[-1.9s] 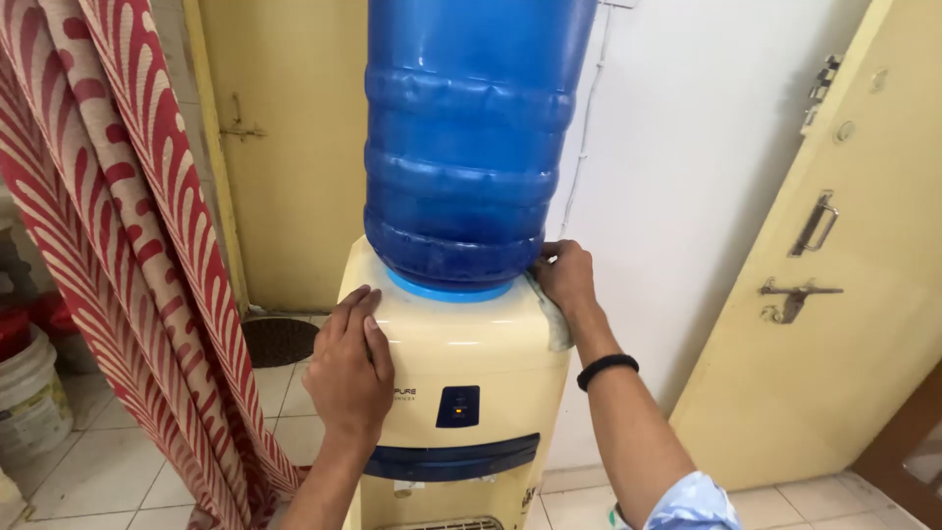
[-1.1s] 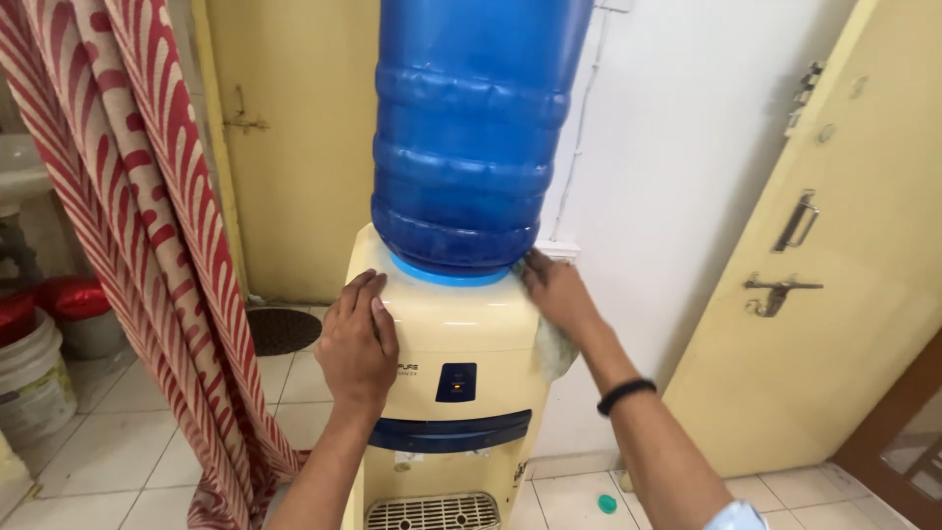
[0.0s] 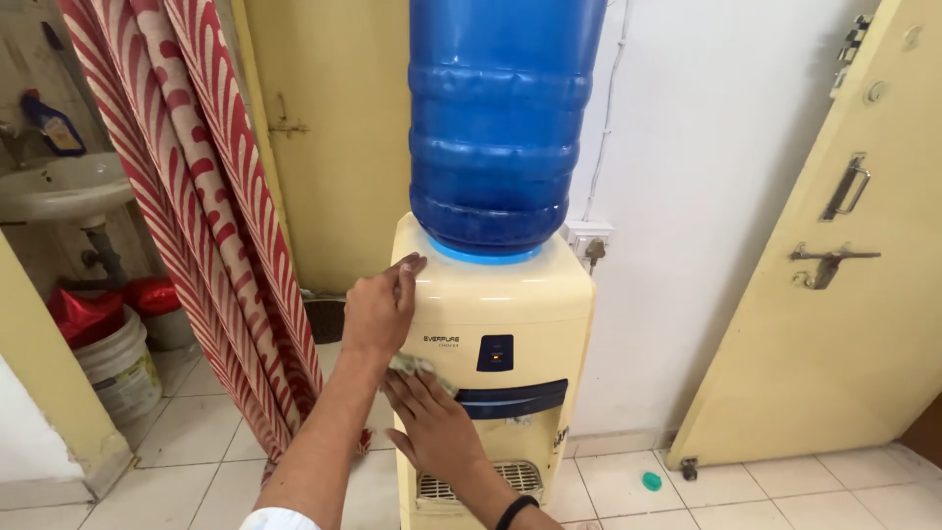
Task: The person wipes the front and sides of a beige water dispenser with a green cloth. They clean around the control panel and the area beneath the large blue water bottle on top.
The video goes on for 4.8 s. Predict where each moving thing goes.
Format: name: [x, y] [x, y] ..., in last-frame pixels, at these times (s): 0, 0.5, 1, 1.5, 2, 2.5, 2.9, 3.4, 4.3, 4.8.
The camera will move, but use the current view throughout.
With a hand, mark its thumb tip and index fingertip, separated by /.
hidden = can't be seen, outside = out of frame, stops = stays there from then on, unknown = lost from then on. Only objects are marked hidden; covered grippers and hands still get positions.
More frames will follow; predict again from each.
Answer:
green cloth: [417, 371] [415, 358] [527, 339] [421, 336] [567, 318] [555, 403] [522, 404] [508, 414] [395, 400] [508, 392]
right hand: [388, 427]/[391, 375] [418, 372]/[407, 337] [531, 352]/[520, 334] [405, 368]/[397, 343] [573, 314]/[574, 287] [571, 383]/[583, 362] [528, 400]/[545, 385] [520, 420]/[527, 385] [391, 424]/[383, 403] [523, 381]/[515, 357]

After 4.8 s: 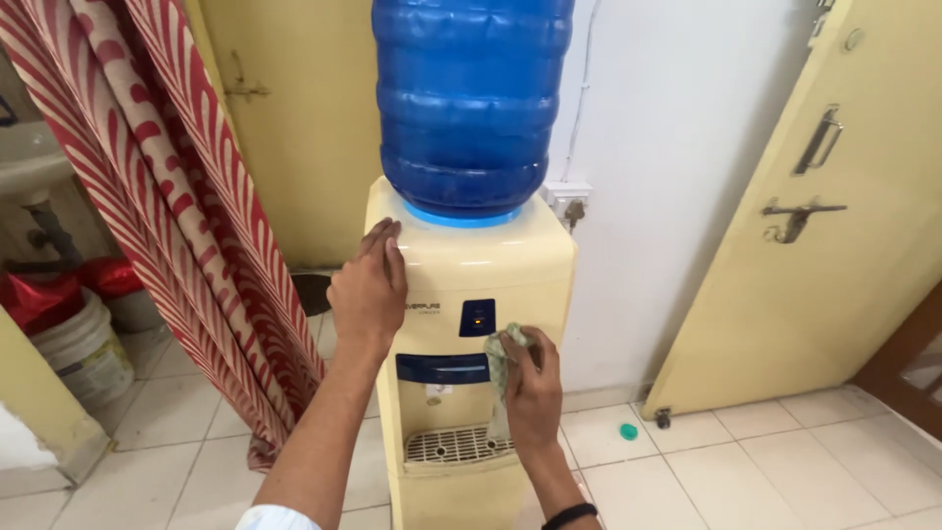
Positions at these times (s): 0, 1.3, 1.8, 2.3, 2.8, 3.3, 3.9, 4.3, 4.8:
green cloth: [502, 361] [563, 315] [527, 315] [459, 340] [406, 354] [411, 364] [423, 384] [455, 288] [441, 333]
right hand: [517, 349]/[508, 326] [576, 297]/[571, 278] [543, 302]/[532, 280] [472, 345]/[449, 326] [418, 373]/[401, 356] [419, 387]/[400, 368] [431, 379]/[414, 356] [454, 297]/[444, 270] [432, 321]/[422, 300]

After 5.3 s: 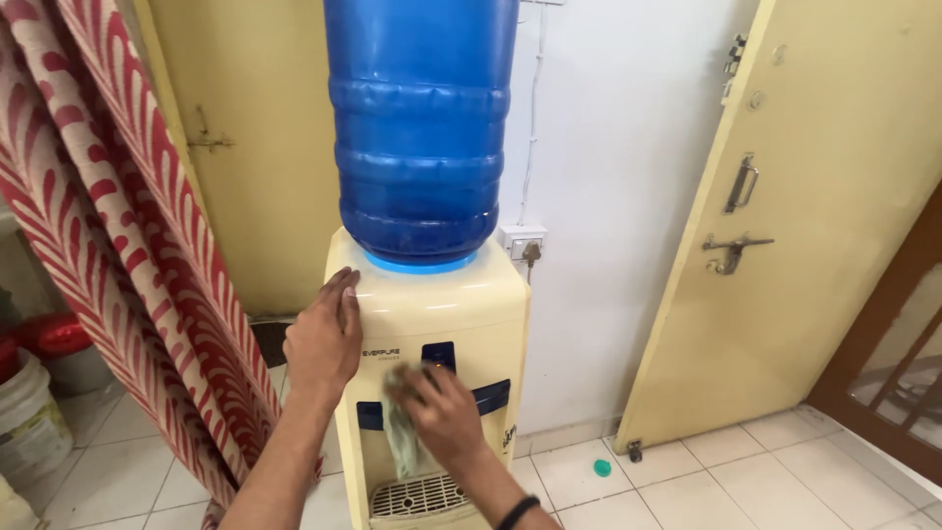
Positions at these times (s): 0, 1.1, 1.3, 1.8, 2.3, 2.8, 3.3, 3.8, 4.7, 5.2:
green cloth: [402, 420] [437, 417] [439, 361] [473, 377] [481, 389] [496, 394] [479, 387] [436, 371] [469, 384] [506, 404]
right hand: [405, 403]/[387, 387] [463, 404]/[433, 386] [470, 339]/[442, 317] [497, 349]/[480, 341] [513, 370]/[504, 345] [525, 373]/[517, 349] [507, 365]/[495, 341] [461, 355]/[437, 334] [470, 367]/[491, 332] [506, 396]/[515, 371]

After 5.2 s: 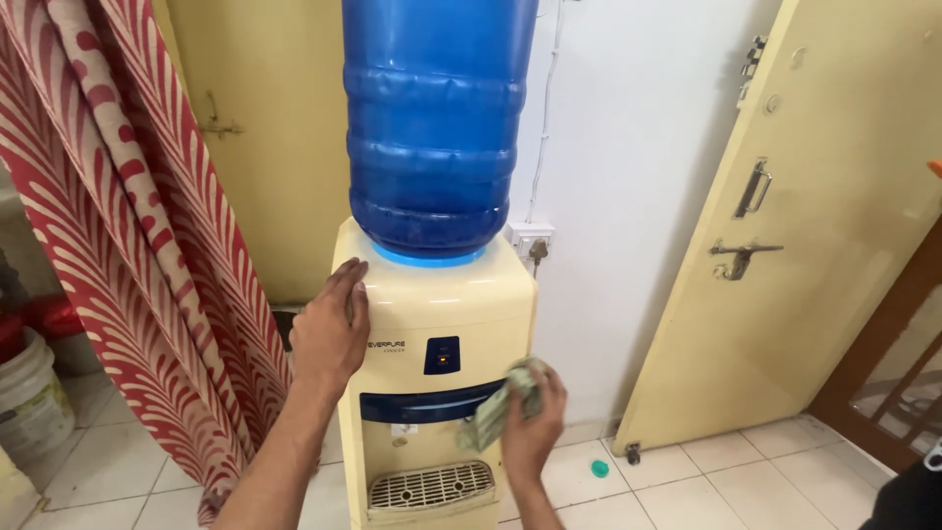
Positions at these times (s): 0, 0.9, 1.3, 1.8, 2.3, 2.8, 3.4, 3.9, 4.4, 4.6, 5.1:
green cloth: [505, 397] [387, 317] [382, 361] [413, 399] [372, 393] [474, 405] [404, 300] [416, 300] [397, 262] [368, 261] [359, 256]
left hand: [359, 286]/[364, 265] [354, 285]/[361, 264] [353, 284]/[361, 262] [353, 285]/[361, 263] [351, 284]/[358, 264] [352, 285]/[359, 262] [365, 296]/[346, 259] [381, 301]/[362, 274] [368, 250]/[348, 214] [362, 243]/[341, 207] [351, 228]/[354, 215]
right hand: [505, 390]/[515, 366] [395, 326]/[384, 301] [379, 370]/[371, 354] [428, 416]/[412, 396] [384, 400]/[374, 377] [489, 407]/[476, 381] [404, 273]/[422, 255] [463, 256]/[444, 253] [493, 245]/[515, 250] stops

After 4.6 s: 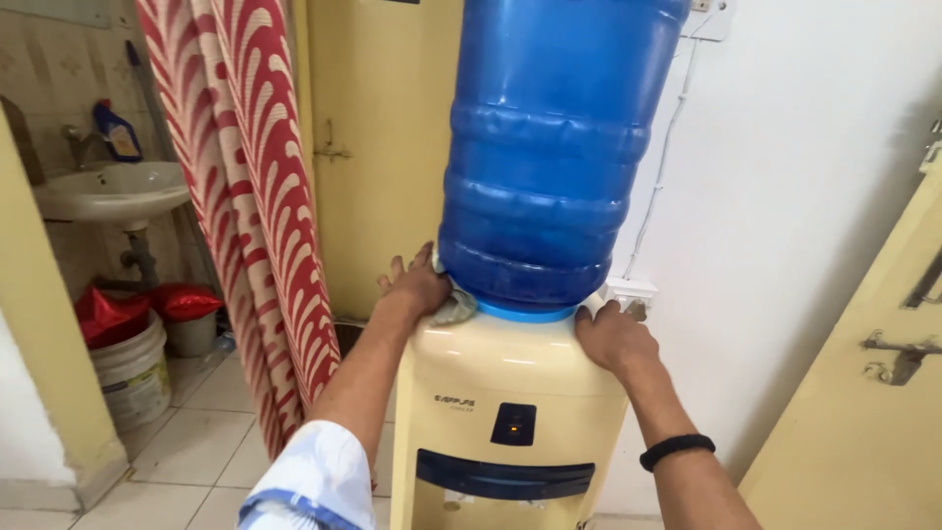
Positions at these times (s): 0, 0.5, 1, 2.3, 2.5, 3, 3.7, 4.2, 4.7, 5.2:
green cloth: [452, 302] [444, 293] [508, 380] [534, 421] [542, 412] [530, 418] [468, 362] [502, 410] [490, 428] [469, 394]
left hand: [448, 283]/[433, 243] [440, 265]/[445, 251] [482, 354]/[483, 302] [524, 414]/[565, 367] [535, 410]/[569, 356] [512, 407]/[569, 374] [466, 374]/[479, 313] [506, 434]/[539, 393] [499, 462]/[517, 408] [491, 415]/[492, 354]

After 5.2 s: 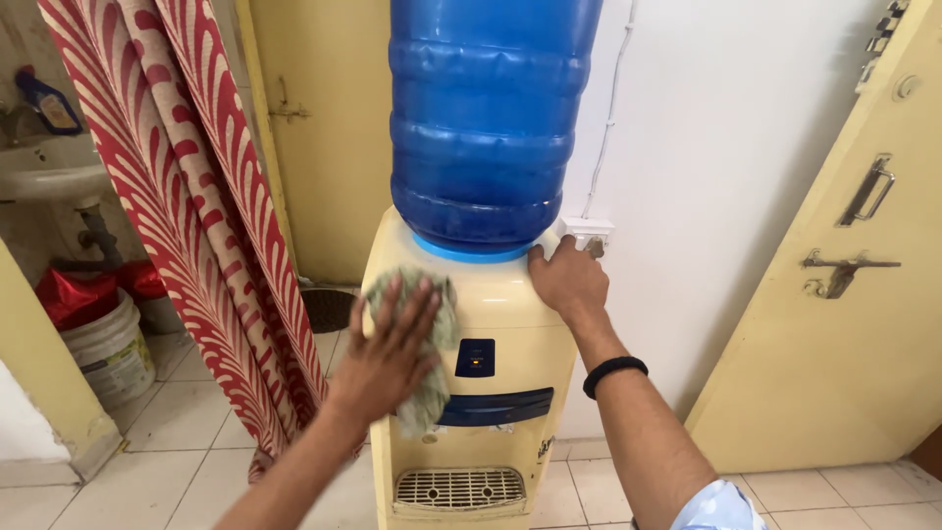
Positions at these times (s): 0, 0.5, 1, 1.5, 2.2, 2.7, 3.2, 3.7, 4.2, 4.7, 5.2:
green cloth: [417, 336] [429, 326] [441, 373] [478, 385] [532, 377] [525, 381] [455, 378] [491, 396] [537, 303] [528, 270] [508, 310]
left hand: [440, 354]/[436, 296] [448, 346]/[458, 288] [446, 415]/[468, 371] [476, 437]/[503, 390] [514, 418]/[561, 383] [509, 419]/[555, 387] [452, 418]/[484, 378] [477, 431]/[516, 395] [516, 344]/[517, 263] [438, 344]/[413, 263] [415, 373]/[409, 259]
right hand: [536, 247]/[565, 251] [535, 246]/[562, 252] [536, 247]/[561, 253] [533, 248]/[562, 251] [542, 240]/[560, 246] [538, 238]/[560, 245] [537, 241]/[558, 247] [538, 245]/[557, 246] [520, 346]/[534, 300] [528, 270]/[531, 253] [498, 318]/[515, 271]

